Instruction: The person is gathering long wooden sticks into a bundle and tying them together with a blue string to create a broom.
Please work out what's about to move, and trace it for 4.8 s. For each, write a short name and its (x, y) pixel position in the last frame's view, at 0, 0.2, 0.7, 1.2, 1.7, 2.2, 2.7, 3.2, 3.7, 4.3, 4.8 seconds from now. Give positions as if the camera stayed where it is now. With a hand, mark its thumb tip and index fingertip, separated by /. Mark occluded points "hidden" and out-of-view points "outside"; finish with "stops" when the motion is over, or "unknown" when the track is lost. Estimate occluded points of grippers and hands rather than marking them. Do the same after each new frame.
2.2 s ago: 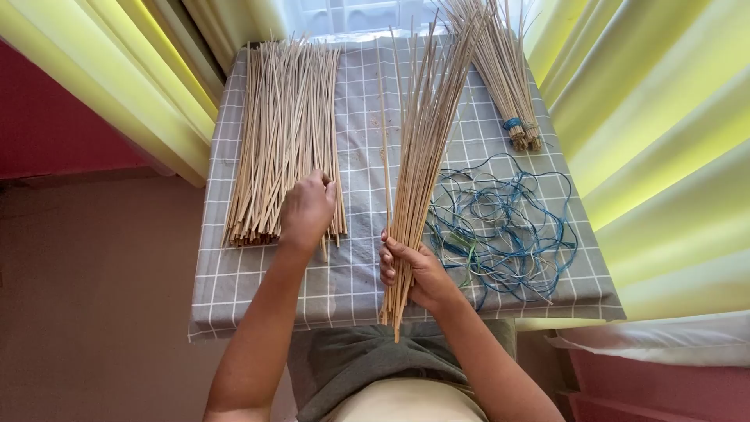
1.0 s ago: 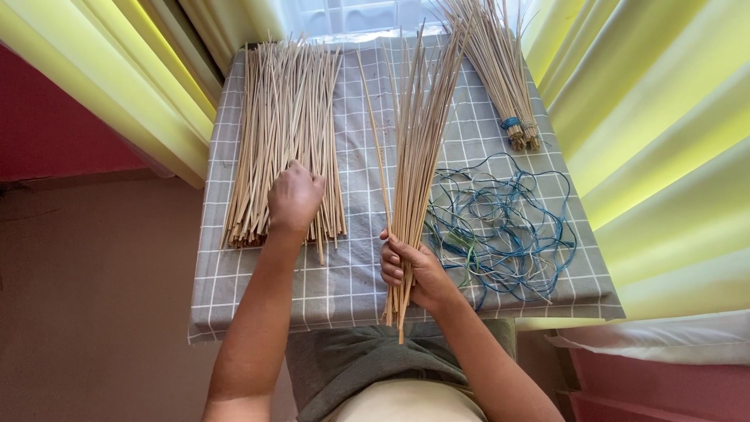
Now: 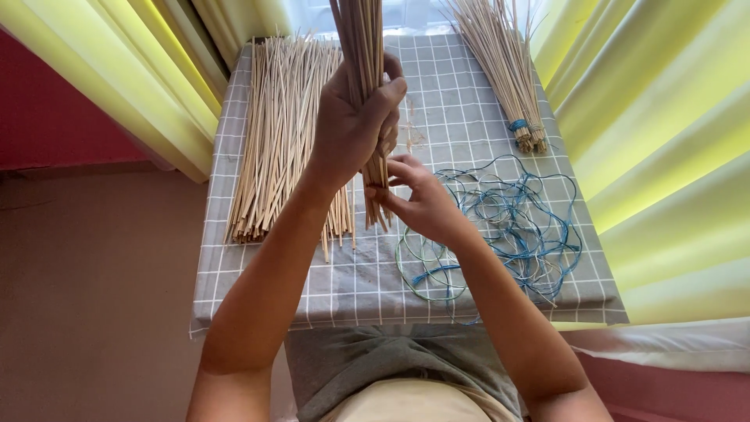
bundle of long wooden sticks: (364, 76) (366, 66) (371, 82) (373, 85) (377, 85) (380, 82) (380, 82) (378, 87) (375, 85) (379, 86) (330, 78)
left hand: (403, 84)/(398, 80) (403, 85)/(395, 101) (405, 119)/(395, 118) (406, 131)/(395, 136) (411, 129)/(399, 149) (412, 127)/(404, 143) (410, 122)/(402, 134) (407, 142)/(400, 157) (406, 138)/(394, 158) (406, 145)/(398, 159) (388, 127)/(381, 157)
right hand: (368, 192)/(363, 173) (375, 183)/(376, 180) (375, 197)/(380, 178) (377, 192)/(379, 180) (367, 209)/(376, 200) (371, 203)/(374, 194) (371, 201)/(372, 189) (382, 205)/(385, 191) (380, 208)/(380, 189) (383, 203)/(388, 200) (372, 216)/(381, 185)

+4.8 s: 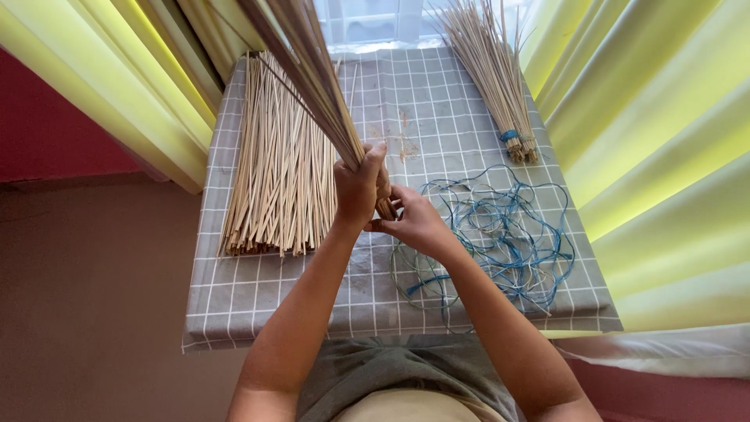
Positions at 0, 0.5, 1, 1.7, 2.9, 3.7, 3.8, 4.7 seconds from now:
bundle of long wooden sticks: (322, 94) (279, 116) (301, 115) (273, 165) (225, 274) (216, 310) (213, 317) (211, 333)
left hand: (380, 141)/(374, 170) (372, 170)/(361, 205) (374, 173)/(372, 199) (409, 265)/(427, 254) (386, 320)/(382, 319) (364, 296)/(360, 301) (357, 300)/(352, 305) (354, 310)/(349, 311)
right hand: (366, 229)/(374, 198) (377, 250)/(382, 259) (369, 252)/(388, 273) (395, 292)/(411, 304) (393, 356)/(421, 360) (445, 272)/(438, 249) (450, 286)/(436, 268) (437, 290)/(428, 262)

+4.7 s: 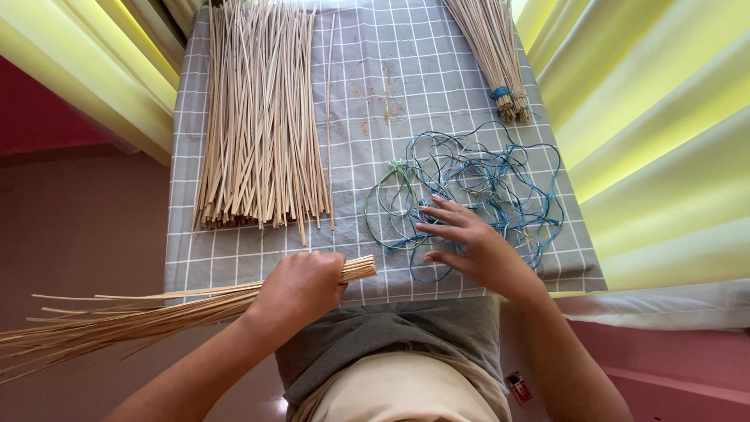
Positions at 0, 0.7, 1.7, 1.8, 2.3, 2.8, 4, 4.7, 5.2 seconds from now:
bundle of long wooden sticks: (187, 312) (208, 305) (234, 283) (237, 279) (282, 253) (249, 258) (243, 275) (268, 250) (299, 232)
length of blue string: hidden (476, 171) (497, 111) (485, 131) (450, 190) (532, 89) (546, 81) (498, 123) (449, 146)
left hand: (339, 282)/(334, 283) (360, 281)/(358, 274) (379, 246)/(378, 234) (373, 238)/(388, 193) (419, 233)/(428, 198) (374, 210)/(385, 193) (388, 246)/(389, 245) (393, 203)/(405, 185) (436, 207)/(442, 181)
right hand: (423, 258)/(415, 230) (474, 172)/(474, 164) (512, 119)/(512, 108) (488, 143)/(490, 134) (461, 198)/(443, 186) (557, 72)/(563, 72) outside (486, 121)/(472, 103) (442, 158)/(446, 153)

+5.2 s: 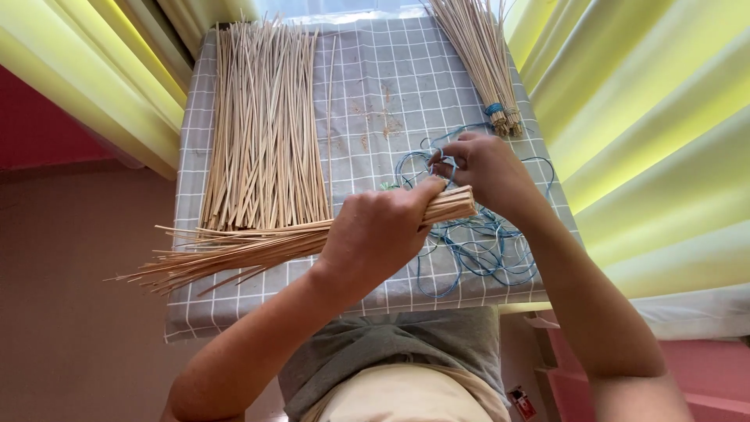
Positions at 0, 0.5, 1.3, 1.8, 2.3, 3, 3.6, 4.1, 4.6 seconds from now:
bundle of long wooden sticks: (299, 240) (323, 264) (293, 254) (249, 251) (249, 233) (195, 256) (219, 263) (217, 261) (184, 269)
length of blue string: (443, 158) (452, 145) (507, 91) (554, 68) (529, 99) (453, 175) (416, 207) (409, 214) (426, 201)
left hand: (430, 216)/(435, 191) (438, 252)/(452, 248) (406, 219)/(404, 168) (405, 186)/(406, 165) (400, 189)/(401, 165) (340, 204)/(342, 199) (365, 222)/(357, 228) (361, 230)/(352, 238) (333, 217)/(322, 225)
right hand: (437, 170)/(440, 165) (446, 147)/(446, 142) (502, 86)/(506, 76) (538, 71)/(530, 72) (504, 98)/(494, 94) (471, 177)/(472, 166) (398, 211)/(393, 195) (411, 207)/(406, 203) (437, 193)/(433, 184)

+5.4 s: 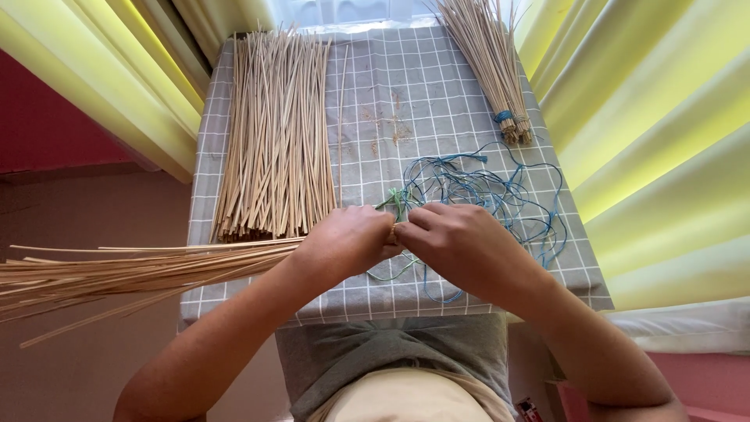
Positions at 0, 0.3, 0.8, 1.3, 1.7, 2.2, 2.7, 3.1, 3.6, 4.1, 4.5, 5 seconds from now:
bundle of long wooden sticks: (205, 265) (211, 267) (231, 272) (224, 259) (214, 255) (236, 263) (215, 253) (236, 270) (212, 254) (227, 252) stops
length of blue string: (398, 230) (406, 240) (411, 243) (400, 223) (402, 227) (415, 226) (404, 222) (418, 246) (400, 212) (416, 235) (401, 215) (412, 230)
left hand: (399, 256)/(380, 244) (394, 260)/(377, 258) (404, 262)/(391, 261) (392, 233)/(378, 237) (388, 236)/(382, 240) (410, 240)/(397, 244) (393, 233)/(382, 238) (409, 259)/(398, 262) (384, 217)/(377, 228) (402, 248)/(393, 247) (397, 231)/(383, 230) (401, 246)/(390, 243)
right hand: (412, 236)/(406, 236) (415, 226)/(411, 221) (405, 218)/(404, 215) (406, 226)/(403, 223) (418, 230)/(412, 234) (414, 216)/(413, 211) (421, 234)/(416, 235) (413, 227)/(412, 222) (412, 237)/(410, 228) (415, 214)/(409, 208) (409, 222)/(405, 219) (418, 207)/(411, 201)

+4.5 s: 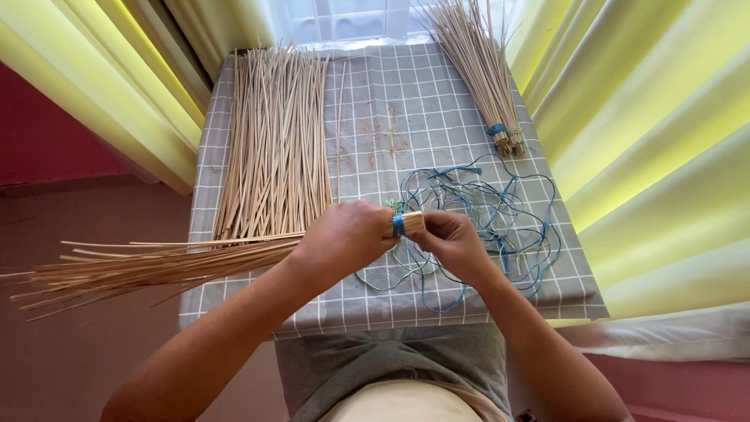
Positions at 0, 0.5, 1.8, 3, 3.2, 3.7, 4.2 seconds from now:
bundle of long wooden sticks: (220, 260) (222, 264) (229, 262) (227, 259) (204, 248) (225, 259) (202, 247)
length of blue string: (398, 225) (409, 240) (419, 246) (407, 215) (391, 195) (419, 237) (389, 203)
left hand: (394, 241)/(380, 240) (398, 256)/(388, 253) (406, 264)/(398, 263) (403, 232)/(387, 235) (385, 207)/(370, 213) (406, 251)/(392, 252) (372, 211)/(361, 223)
right hand: (406, 232)/(402, 229) (415, 217)/(408, 212) (419, 218)/(410, 211) (418, 220)/(411, 225) (412, 235)/(409, 229) (422, 208)/(415, 202) (417, 236)/(412, 235)

